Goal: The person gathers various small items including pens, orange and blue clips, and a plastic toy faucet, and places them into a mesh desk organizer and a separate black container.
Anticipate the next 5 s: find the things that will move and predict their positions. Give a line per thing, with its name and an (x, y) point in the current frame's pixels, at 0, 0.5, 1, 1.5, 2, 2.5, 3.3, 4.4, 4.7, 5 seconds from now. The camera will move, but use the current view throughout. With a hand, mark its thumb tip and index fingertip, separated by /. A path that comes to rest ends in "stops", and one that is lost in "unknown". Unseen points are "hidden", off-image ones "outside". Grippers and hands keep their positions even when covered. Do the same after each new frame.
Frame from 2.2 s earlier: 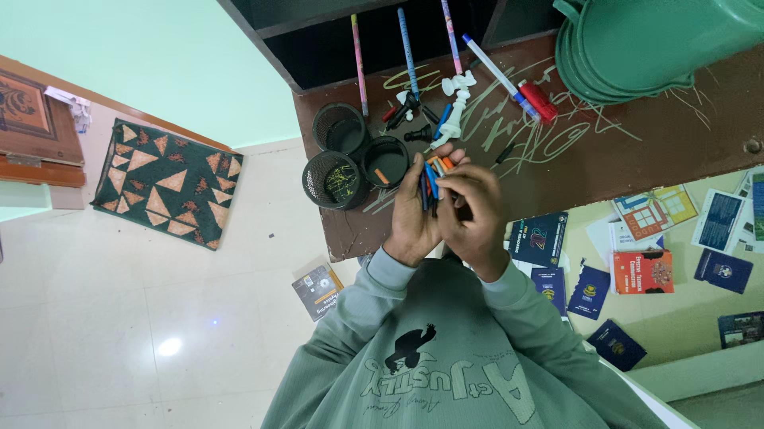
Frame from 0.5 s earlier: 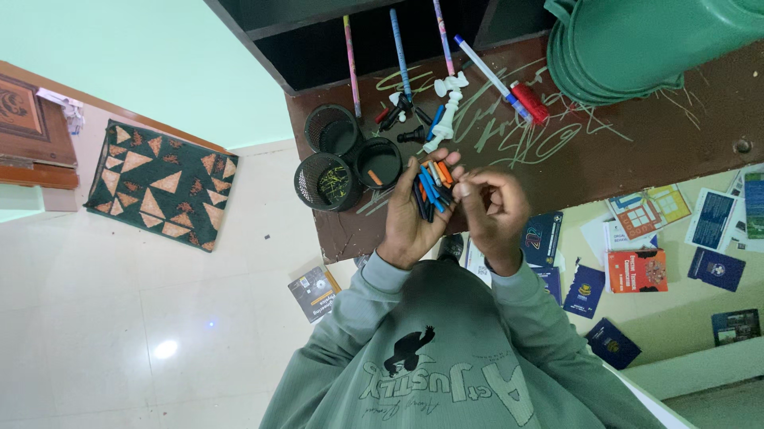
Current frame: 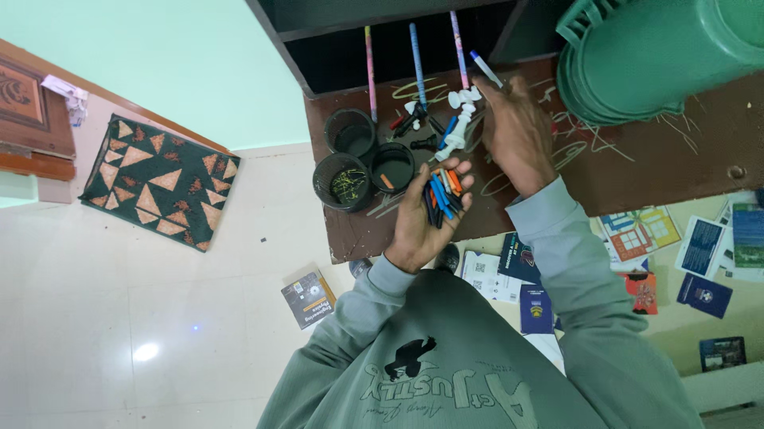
bunch of colored crayons: (443, 195) (442, 196) (442, 197) (433, 219) (429, 225) (431, 225) (433, 219) stops
blue crayon: (450, 127) (450, 127) (450, 127) (450, 127) (450, 127) (450, 127) (451, 142) (465, 120) (474, 119) (474, 121)
tall white chess king: (460, 129) (460, 129) (460, 129) (460, 129) (460, 129) (489, 105) (485, 94) stops
left hand: (422, 165)/(453, 162) (422, 166)/(453, 165) (422, 167)/(452, 166) (421, 188)/(447, 188) (412, 196)/(440, 196) (414, 196)/(443, 198) (415, 190)/(447, 189) (419, 188)/(450, 188) stops
right hand: (490, 104)/(479, 77) (497, 116)/(494, 87) (489, 132)/(501, 122) (478, 136)/(483, 123) (491, 134)/(481, 136) (494, 141)/(486, 137) (453, 148)/(462, 136) (437, 128)/(451, 126) (447, 128)/(455, 132) (490, 99)/(470, 113)

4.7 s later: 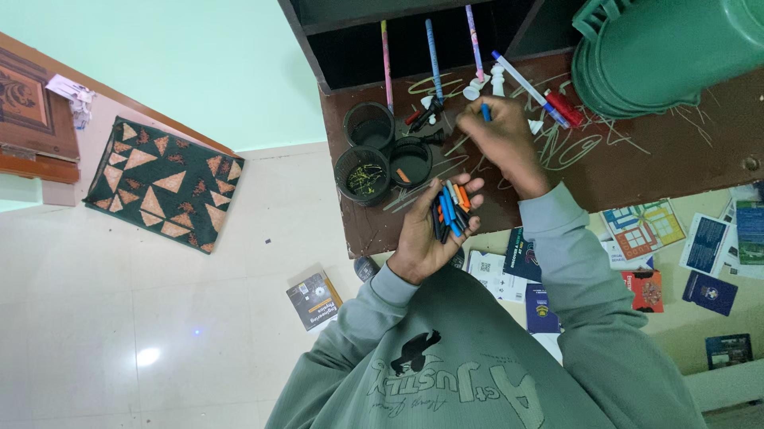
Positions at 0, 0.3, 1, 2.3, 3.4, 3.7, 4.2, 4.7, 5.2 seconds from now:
bunch of colored crayons: (450, 210) (450, 209) (451, 210) (468, 190) (481, 167) (450, 159) (451, 143) (444, 136) (439, 142)
blue crayon: (486, 113) (486, 115) hidden (505, 177) hidden hidden hidden hidden hidden
left hand: (433, 181)/(464, 180) (434, 180)/(463, 180) (434, 179)/(465, 180) (444, 167)/(464, 166) (459, 139)/(482, 123) (421, 155)/(445, 125) (305, 248)/(326, 212) (324, 243)/(341, 228) (336, 257)/(338, 231)
right hand: (458, 123)/(465, 127) (502, 93)/(482, 107) (418, 122)/(415, 109) (526, 162)/(507, 165) (493, 131)/(468, 130) (440, 139)/(431, 121) (471, 105)/(455, 112) (471, 98)/(449, 110) (468, 100)/(446, 117)

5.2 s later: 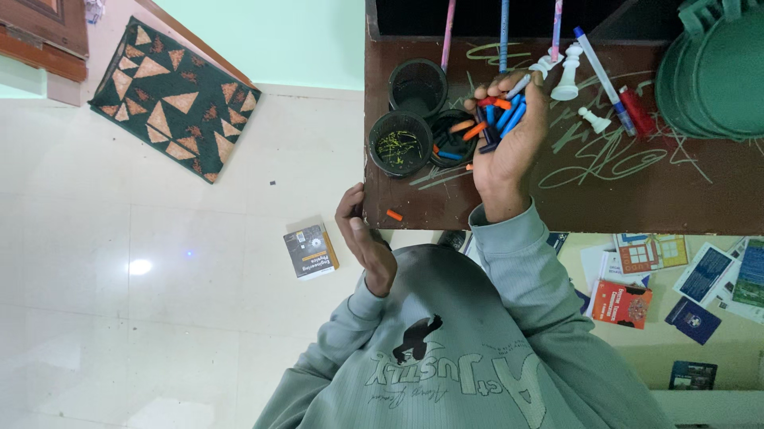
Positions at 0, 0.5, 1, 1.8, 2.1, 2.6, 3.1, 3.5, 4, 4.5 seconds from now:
bunch of colored crayons: (498, 119) (498, 115) (482, 122) (453, 145) stops
bright orange crayon: (394, 216) (394, 216) (394, 216) (400, 217) (403, 216) (437, 209) (455, 199) (460, 195) hidden hidden
pale orange crayon: (469, 167) (469, 167) (469, 167) (469, 167) (469, 167) (477, 171) (467, 184) (460, 194) (457, 133) (457, 133)
left hand: (351, 221)/(358, 193) (394, 225)/(384, 205) (400, 224)/(393, 208) (399, 224)/(396, 212) (399, 223)/(399, 212) (430, 215)/(428, 202) (440, 206)/(434, 190) stops
right hand: (540, 79)/(509, 93) (540, 83)/(506, 95) (530, 88)/(491, 101) (527, 93)/(485, 89) (551, 131)/(527, 122) (474, 176)/(480, 163) (458, 200)/(461, 187) (460, 201)/(462, 185) (469, 158)/(474, 148) (489, 149)/(495, 109)

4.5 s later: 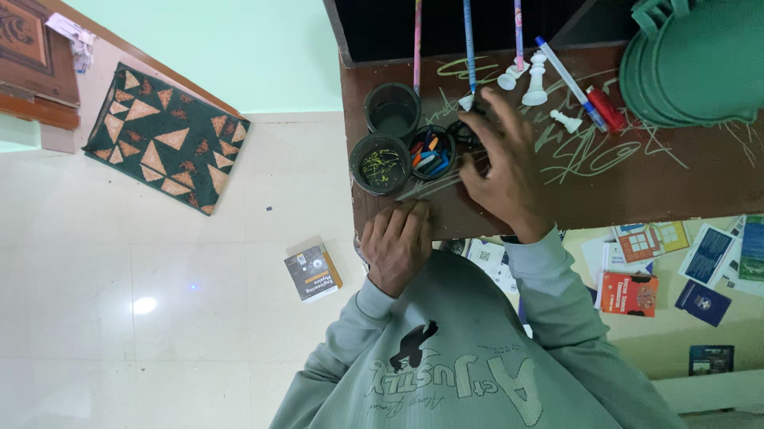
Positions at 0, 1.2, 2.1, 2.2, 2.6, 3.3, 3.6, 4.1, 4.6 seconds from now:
small white chess pawn: (466, 102) (466, 102) (466, 102) (455, 121) (471, 117) (386, 107) (396, 122) (396, 122) hidden
bunch of black chess pieces: (468, 129) (484, 143) (483, 138) (481, 138) (496, 139) (420, 94) (413, 91) (414, 89) (395, 117)
left hand: (422, 217)/(424, 202) (383, 218)/(341, 207) (403, 196)/(352, 158) (403, 195)/(353, 159) (404, 194)/(353, 159) (407, 190)/(353, 154) stops
right hand: (467, 155)/(468, 117) (477, 143)/(481, 123) (474, 141)/(484, 116) (474, 142)/(482, 118) (485, 136)/(490, 125) (404, 102)/(410, 83) (393, 102)/(395, 73) (401, 103)/(406, 79) (415, 79)/(418, 71)

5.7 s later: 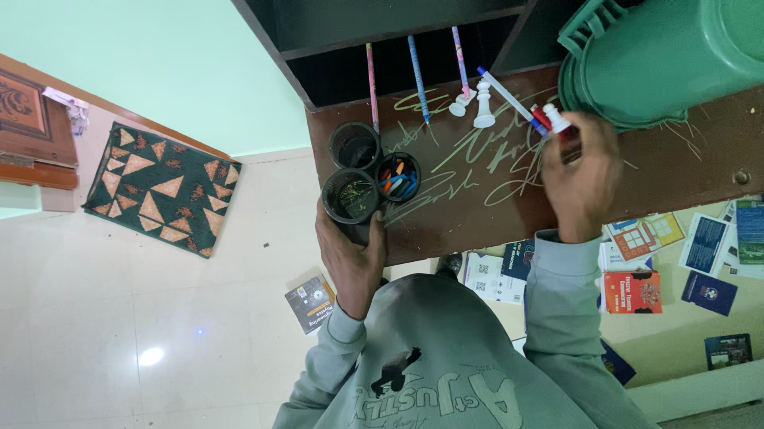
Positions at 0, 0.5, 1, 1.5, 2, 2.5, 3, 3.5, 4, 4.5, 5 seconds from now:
tall white chess king: (483, 105) (483, 105) (483, 105) (483, 105) (483, 105) (476, 101) (483, 106) (440, 125) (375, 146) (390, 146) (390, 146)
small white chess bishop: (556, 119) (561, 123) (587, 118) (349, 114) (341, 115) (341, 115) (341, 115) (341, 115) (341, 115) (341, 115) (349, 119)
white chess knight: (462, 104) (462, 104) (462, 104) (462, 104) (462, 104) (466, 107) (474, 104) (421, 117) (363, 152) (373, 149) (373, 149)
red thread spool: (543, 118) (545, 119) (563, 116) (351, 145) (344, 150) stops
right hand: (555, 136)/(567, 116) (555, 142)/(566, 126) (578, 133)/(591, 113) (384, 145)/(371, 113) (479, 89)/(472, 80) (453, 113)/(490, 84) (467, 112)/(474, 95) (437, 131)/(431, 123) (372, 146)/(368, 120) (378, 102)/(372, 91) (370, 131)/(354, 110)

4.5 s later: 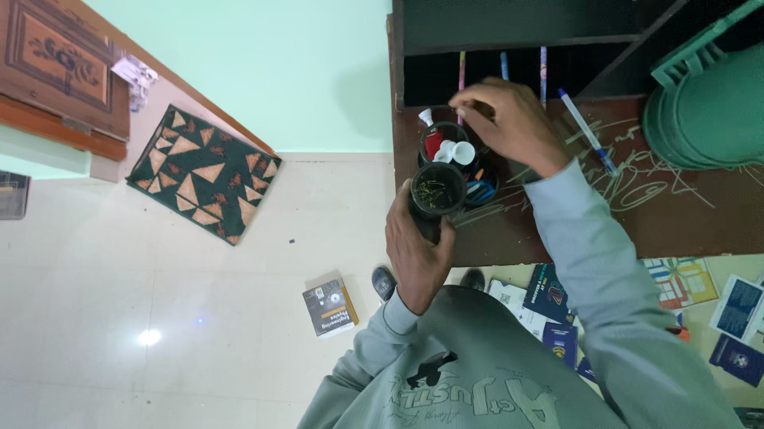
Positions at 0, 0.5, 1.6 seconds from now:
small white chess bishop: (426, 117) (424, 121) (448, 131)
right hand: (461, 108)/(457, 98) (440, 137)/(429, 114) (465, 152)/(457, 126)

